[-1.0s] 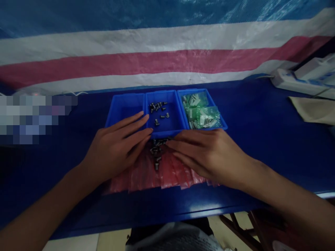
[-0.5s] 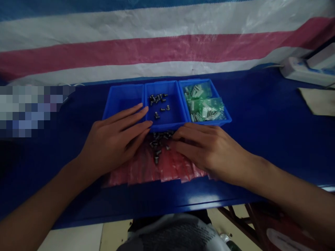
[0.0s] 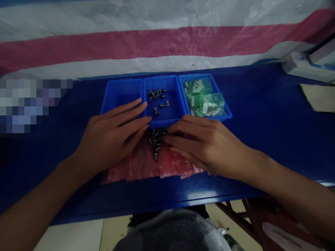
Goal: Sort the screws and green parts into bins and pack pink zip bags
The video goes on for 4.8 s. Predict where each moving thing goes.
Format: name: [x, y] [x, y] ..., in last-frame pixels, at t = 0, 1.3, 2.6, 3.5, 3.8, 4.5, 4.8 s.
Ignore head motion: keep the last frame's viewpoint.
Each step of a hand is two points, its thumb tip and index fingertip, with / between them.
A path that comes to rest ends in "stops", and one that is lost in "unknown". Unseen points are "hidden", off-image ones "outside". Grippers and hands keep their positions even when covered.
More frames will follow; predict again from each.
small dark metal screw: hidden hidden hidden [172, 145] [175, 144] [184, 140] [185, 128]
right hand: [173, 142]/[170, 145] [175, 156]/[173, 153] [172, 141]/[160, 145] [167, 158]/[155, 149] [170, 154]/[165, 151] [174, 156]/[177, 149] [181, 117]/[182, 128]

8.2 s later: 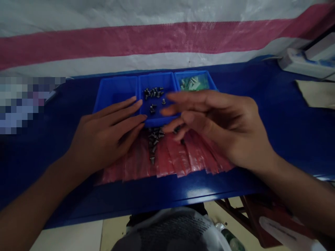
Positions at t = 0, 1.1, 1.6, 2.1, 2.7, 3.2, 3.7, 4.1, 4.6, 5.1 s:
small dark metal screw: hidden hidden hidden hidden hidden [168, 136] [170, 135] [167, 96] stops
right hand: [180, 118]/[164, 103] [160, 143]/[164, 143] [162, 143]/[168, 137] [173, 126]/[160, 119] [163, 147]/[159, 151] [163, 139]/[161, 136] [163, 142]/[169, 138] [170, 134]/[152, 135] [158, 152]/[152, 155] [161, 147]/[160, 147]

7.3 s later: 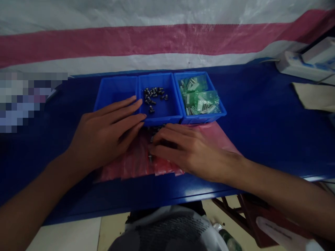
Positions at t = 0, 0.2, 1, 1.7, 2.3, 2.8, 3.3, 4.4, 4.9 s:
small dark metal screw: hidden hidden hidden hidden hidden hidden [167, 139] [162, 109] [162, 109]
right hand: [157, 152]/[152, 156] [158, 149]/[154, 150] [158, 156]/[154, 143] [150, 168]/[143, 169] [163, 130]/[159, 128] [161, 137]/[157, 134] [159, 132]/[165, 141] [169, 135]/[158, 143] [161, 141]/[155, 134]

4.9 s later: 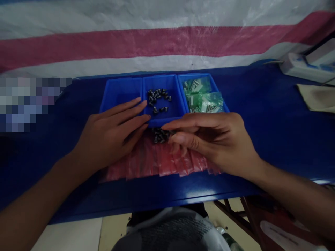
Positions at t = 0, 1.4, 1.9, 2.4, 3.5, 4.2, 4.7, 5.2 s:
right hand: [168, 140]/[162, 133] [172, 139]/[167, 141] [168, 141]/[165, 140] [173, 135]/[167, 132] [177, 129]/[176, 130] [186, 116]/[173, 109] [167, 149]/[162, 149] unknown

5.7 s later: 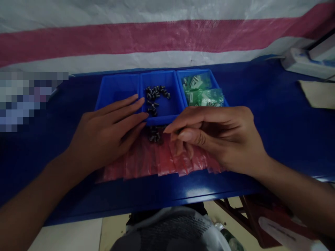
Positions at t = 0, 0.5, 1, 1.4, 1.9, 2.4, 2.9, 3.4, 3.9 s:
small dark metal screw: [177, 132] [166, 106] hidden hidden hidden hidden hidden hidden hidden
small dark metal screw: hidden hidden hidden hidden hidden hidden [177, 139] [179, 131] [169, 98]
right hand: [170, 139]/[167, 135] [177, 111]/[168, 109] [167, 140]/[163, 146] [173, 134]/[161, 137] [166, 149]/[163, 153] [166, 144]/[157, 152] [168, 150]/[167, 142] [173, 140]/[170, 134] [180, 112]/[171, 99]

